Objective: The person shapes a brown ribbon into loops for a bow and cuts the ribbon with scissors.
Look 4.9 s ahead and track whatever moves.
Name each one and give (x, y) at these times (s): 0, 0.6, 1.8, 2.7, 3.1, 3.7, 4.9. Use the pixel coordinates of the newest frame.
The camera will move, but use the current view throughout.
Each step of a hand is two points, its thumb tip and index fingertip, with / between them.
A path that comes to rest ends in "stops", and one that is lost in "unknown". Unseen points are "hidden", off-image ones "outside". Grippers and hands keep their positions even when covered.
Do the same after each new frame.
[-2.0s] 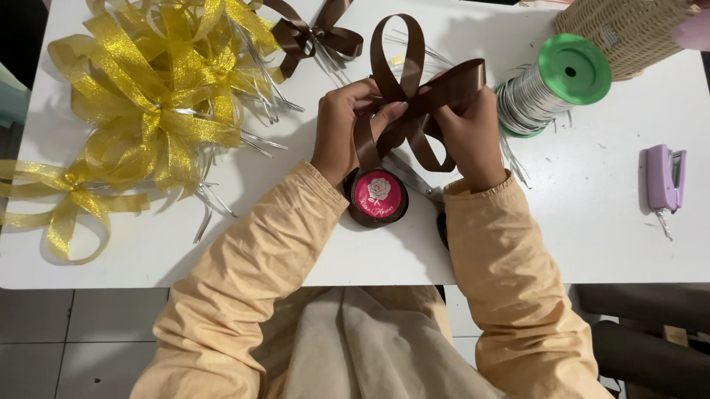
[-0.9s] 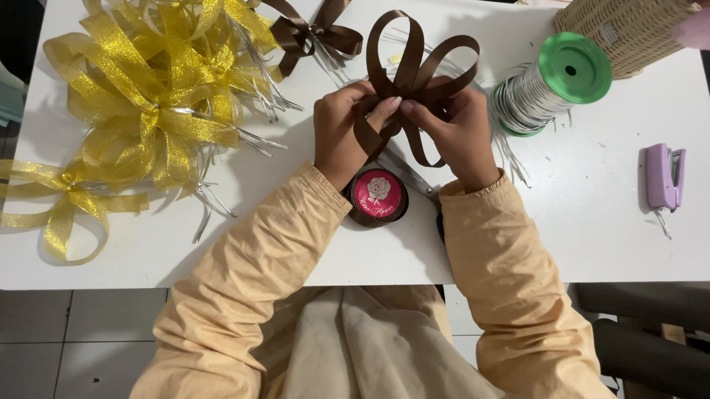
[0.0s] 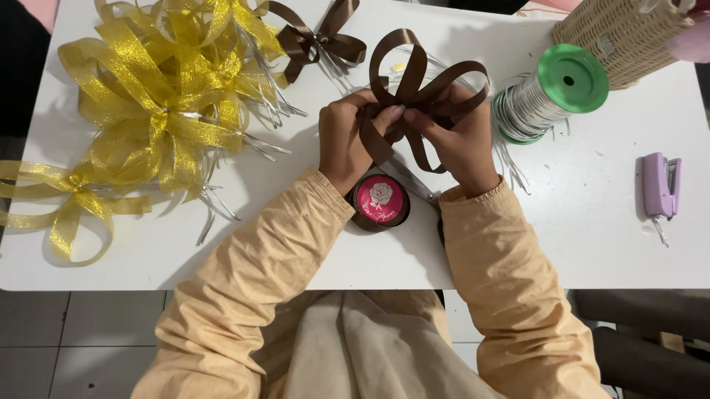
brown satin ribbon bow: (404, 105) (403, 105) (397, 95) (356, 62) (371, 78) (389, 94) (400, 105)
silver twist tie: hidden hidden hidden (471, 8) (589, 16) (448, 83) (414, 104)
left hand: (397, 101)/(392, 108) (397, 109)/(384, 112) (393, 100)/(374, 120) (360, 63)/(357, 63) (376, 79)/(370, 83) (393, 97)/(381, 108) (409, 104)/(394, 121)
right hand: (404, 111)/(418, 103) (405, 113)/(422, 113) (406, 109)/(413, 97) (504, 63)/(509, 71) (589, 56)/(578, 71) (520, 90)/(525, 103) (432, 99)/(436, 104)

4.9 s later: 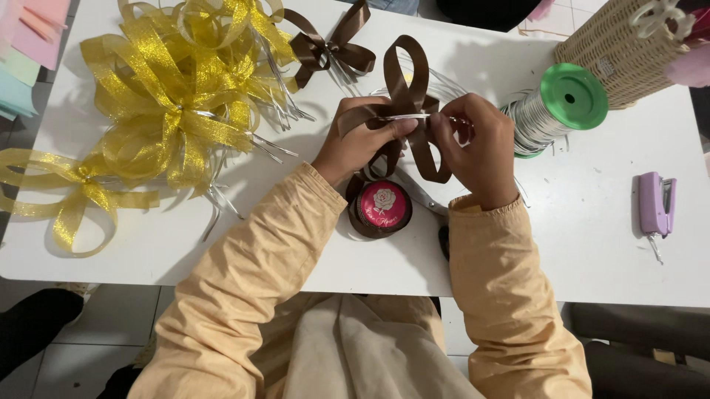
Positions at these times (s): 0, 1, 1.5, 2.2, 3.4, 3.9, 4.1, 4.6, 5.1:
brown satin ribbon bow: (408, 115) (396, 103) (381, 147) (371, 144) (372, 86) (362, 121) (381, 119) (402, 145) (401, 150)
silver twist tie: (422, 115) (414, 111) (415, 176) (428, 149) (425, 106) (432, 109) (423, 117) (390, 180) (399, 168)
left hand: (417, 115)/(401, 131) (400, 104)/(385, 112) (396, 146)/(381, 158) (375, 156)/(375, 157) (378, 86)/(382, 82) (361, 111)/(368, 136) (346, 109)/(389, 113) (379, 166)/(391, 159) (412, 164)/(416, 152)
right hand: (439, 111)/(443, 117) (439, 115)/(444, 120) (429, 178)/(434, 174) (463, 144)/(467, 140) (466, 126)/(474, 128) (481, 115)/(485, 114) (467, 117)/(479, 90) (404, 163)/(407, 136) (420, 149)/(430, 145)

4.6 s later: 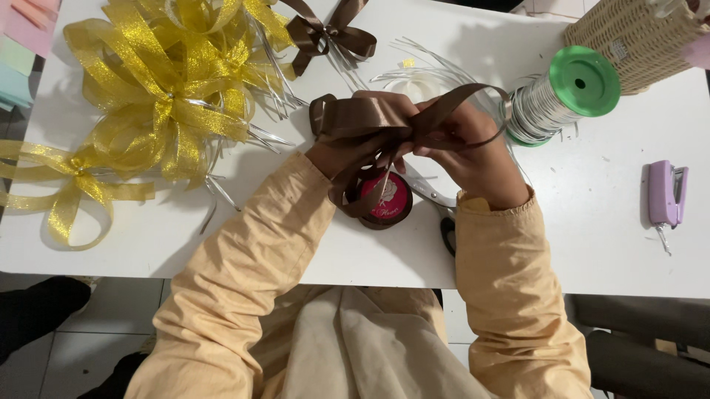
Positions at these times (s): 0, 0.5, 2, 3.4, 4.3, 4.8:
brown satin ribbon bow: (403, 130) (401, 134) (405, 127) (436, 113) (424, 113) (451, 101)
silver twist tie: (390, 166) (399, 154) (401, 154) (442, 111) (428, 123) hidden
left hand: (379, 153)/(391, 145) (413, 149)/(417, 137) (401, 142)/(422, 126) (364, 61)/(379, 60) (443, 137)/(412, 116) (429, 108)/(439, 126)
right hand: (404, 147)/(407, 120) (420, 134)/(431, 128) (423, 123)/(420, 122) (443, 120)/(452, 120) (421, 112)/(426, 103) (447, 102)/(450, 101)

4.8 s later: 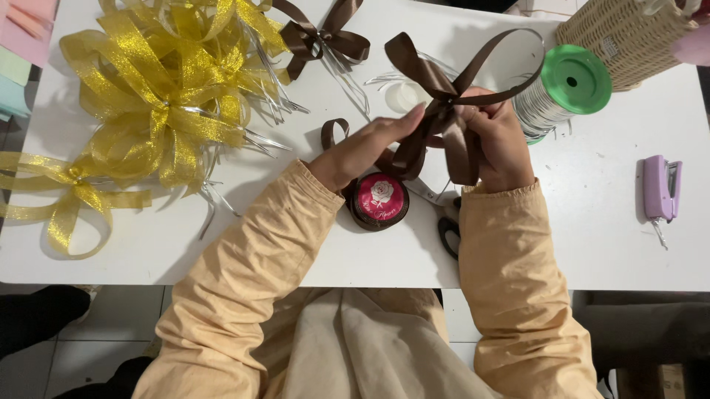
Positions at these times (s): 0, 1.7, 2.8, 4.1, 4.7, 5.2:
brown satin ribbon bow: (446, 103) (353, 93) (382, 107) (404, 178) (387, 117) (392, 119)
left hand: (423, 111)/(435, 128) (358, 97)/(366, 74) (396, 121)/(398, 107) (402, 165)/(412, 166) (390, 138)/(389, 137) (390, 141)/(401, 133)
right hand: (442, 104)/(445, 102) (479, 73)/(474, 75) (443, 102)/(424, 108) (417, 160)/(415, 169) (408, 114)/(409, 111) (411, 113)/(410, 117)

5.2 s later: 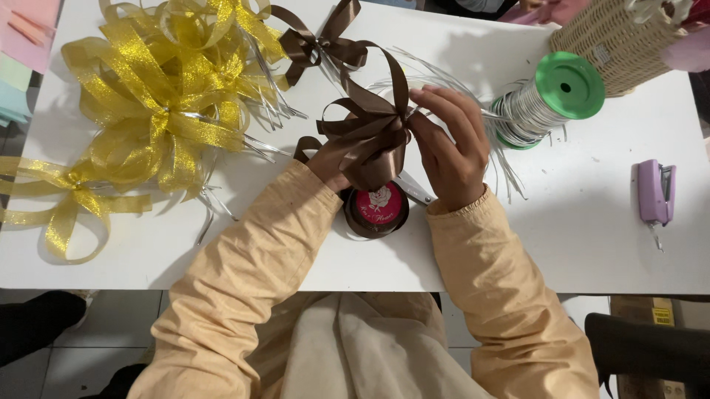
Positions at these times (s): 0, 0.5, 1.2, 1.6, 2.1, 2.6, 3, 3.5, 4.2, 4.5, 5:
brown satin ribbon bow: (390, 122) (385, 146) (388, 120) (390, 124) (389, 146) (379, 123) (385, 124) (385, 136) (408, 154) (415, 149) (413, 140)
silver twist tie: (413, 112) (413, 114) (412, 118) (421, 121) (446, 172) (412, 114) (408, 127) (403, 141) hidden hidden hidden
left hand: (389, 144)/(400, 136) (401, 161)/(398, 150) (404, 168)/(404, 154) (406, 181)/(405, 169) (400, 161)/(404, 158) (423, 122)/(437, 149) (390, 104)/(389, 128) (377, 124)/(393, 138) (384, 106)/(393, 70) (415, 146)/(414, 133) (411, 134)/(414, 127)
right hand: (408, 116)/(408, 119) (406, 147)/(410, 153) (421, 111)/(419, 107) (413, 119)/(409, 121) (418, 158)/(424, 163) (406, 123)/(411, 113) (413, 121)/(410, 128) (408, 138)/(406, 144) (441, 168)/(408, 158) (422, 155)/(417, 142) (418, 134)/(418, 137)

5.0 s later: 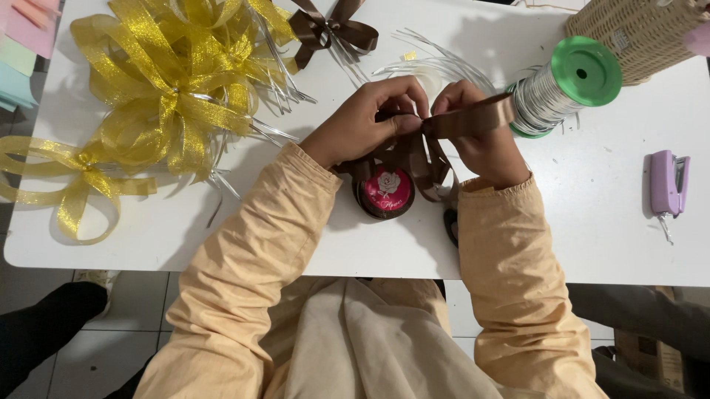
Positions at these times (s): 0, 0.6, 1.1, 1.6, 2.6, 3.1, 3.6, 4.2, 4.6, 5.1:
brown satin ribbon bow: (426, 126) (420, 123) (404, 86) (395, 86) (382, 78) (380, 73) (366, 58) (383, 60) (387, 64) (387, 92)
left hand: (426, 119)/(428, 113) (416, 124)/(416, 118) (396, 81)/(383, 77) (381, 67)/(374, 77) (379, 66)/(375, 67) (371, 64)/(372, 62) (355, 50)/(356, 63) (376, 53)/(373, 55) (381, 54)/(377, 59) (379, 63)/(362, 59)
right hand: (431, 120)/(431, 123) (433, 118)/(423, 118) (421, 108)/(415, 88) (403, 116)/(422, 104) (451, 88)/(452, 80) (427, 106)/(446, 87) (412, 112)/(411, 88) (440, 90)/(440, 108) (417, 105)/(423, 118) (431, 109)/(436, 108)

